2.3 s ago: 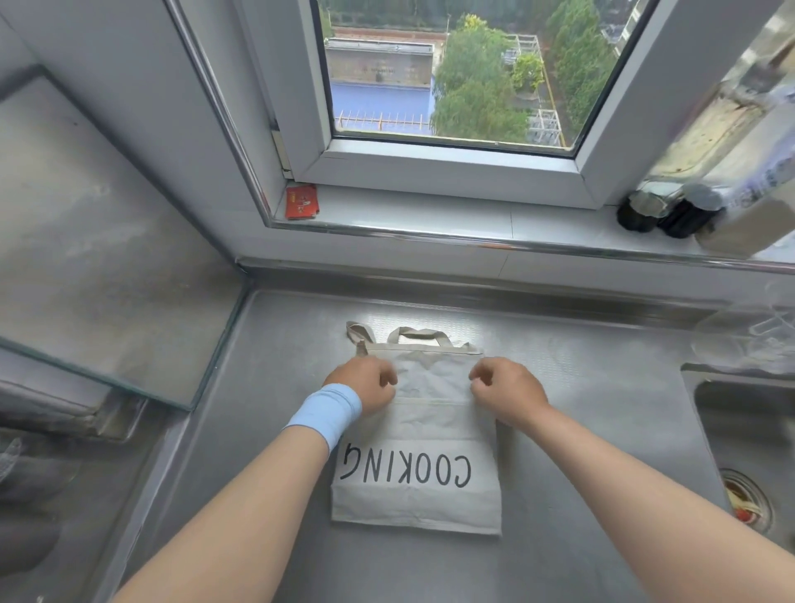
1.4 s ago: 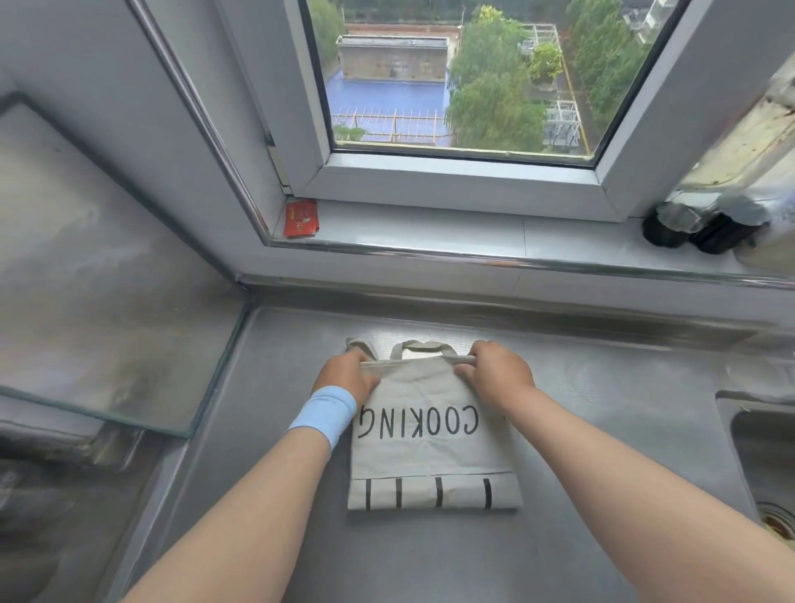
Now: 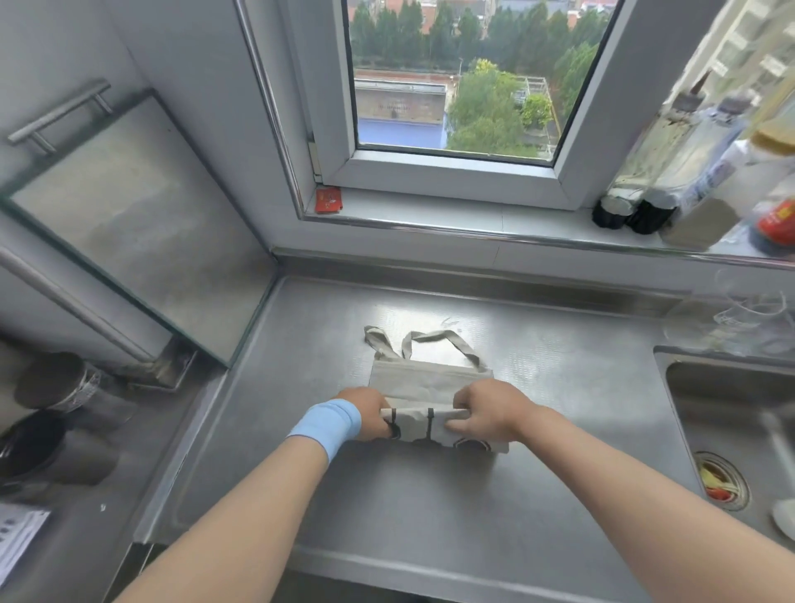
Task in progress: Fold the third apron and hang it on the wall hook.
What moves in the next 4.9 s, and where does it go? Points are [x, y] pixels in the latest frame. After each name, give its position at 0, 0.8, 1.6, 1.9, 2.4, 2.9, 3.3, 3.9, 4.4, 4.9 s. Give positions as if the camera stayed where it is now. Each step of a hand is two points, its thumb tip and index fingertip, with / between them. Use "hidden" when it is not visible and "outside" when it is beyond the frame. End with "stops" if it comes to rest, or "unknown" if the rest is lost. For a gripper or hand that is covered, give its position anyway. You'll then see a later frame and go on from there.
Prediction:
beige printed cooking apron: [432, 410] [442, 396] [431, 394] [431, 389] [429, 378] [428, 380] [428, 378] [429, 371] [434, 367] [412, 354]
left hand: [396, 430]/[383, 429] [430, 388]/[435, 366] [395, 394]/[410, 387] [404, 427]/[404, 392] [396, 368]/[390, 359] [404, 388]/[411, 367] [416, 391]/[414, 355] [405, 357]/[408, 357] [406, 375]/[424, 373] [392, 362]/[403, 351]
right hand: [455, 426]/[477, 421] [467, 377]/[479, 374] [449, 405]/[439, 392] [454, 412]/[459, 403] [465, 366]/[467, 356] [449, 390]/[441, 357] [455, 393]/[454, 387] [461, 371]/[481, 370] [451, 379]/[451, 374] [434, 341]/[429, 340]

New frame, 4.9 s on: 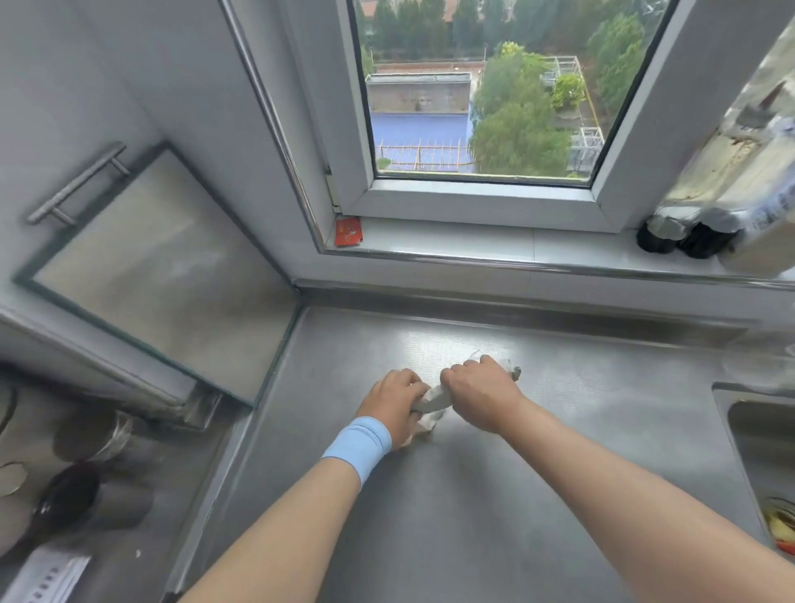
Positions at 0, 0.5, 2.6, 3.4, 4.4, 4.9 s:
beige printed cooking apron: [436, 399] [341, 359] [136, 252] [36, 174] [213, 274] [101, 184]
left hand: [414, 408]/[426, 395] [325, 393]/[334, 384] [171, 303]/[189, 277] [29, 143]/[107, 175] [181, 303]/[212, 288] [140, 197]/[145, 194]
right hand: [459, 386]/[453, 383] [379, 337]/[370, 316] [166, 231]/[169, 239] outside/[88, 163] [258, 177]/[245, 188] [198, 185]/[180, 178]

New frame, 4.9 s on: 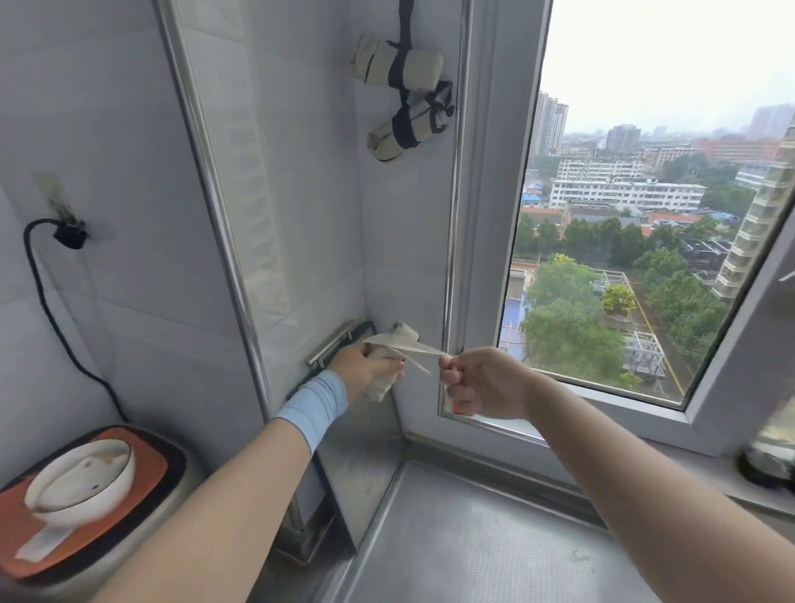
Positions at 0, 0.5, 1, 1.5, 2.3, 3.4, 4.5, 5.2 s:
beige printed cooking apron: [390, 359] [439, 405] [427, 427] [420, 404] [418, 382] [423, 402] [388, 278] [405, 49]
left hand: [404, 370]/[397, 365] [424, 431]/[443, 399] [417, 448]/[417, 427] [423, 382]/[425, 399] [424, 362]/[408, 348] [427, 402]/[418, 368] [375, 232]/[382, 240] outside
right hand: [448, 372]/[445, 369] [435, 388]/[447, 393] [406, 413]/[411, 416] [422, 390]/[422, 384] [423, 358]/[429, 352] [412, 326]/[417, 345] [402, 210]/[398, 231] outside

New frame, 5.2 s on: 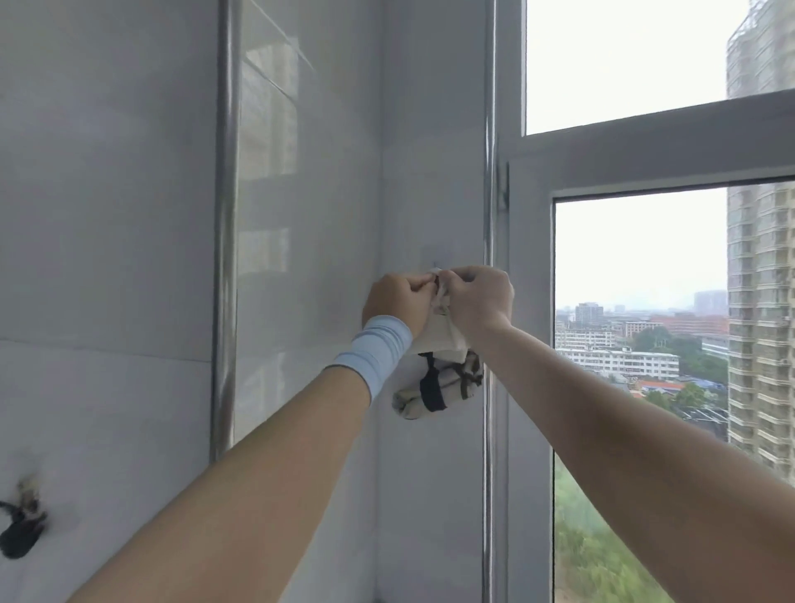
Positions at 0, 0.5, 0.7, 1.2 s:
beige printed cooking apron: [439, 333] [428, 313] [430, 323] [432, 339]
left hand: [435, 279]/[437, 279] [428, 278]/[428, 279] [426, 286]/[436, 291] [419, 317]/[416, 324]
right hand: [448, 272]/[440, 279] [438, 266]/[441, 282] [447, 292]/[450, 304] [442, 304]/[454, 336]

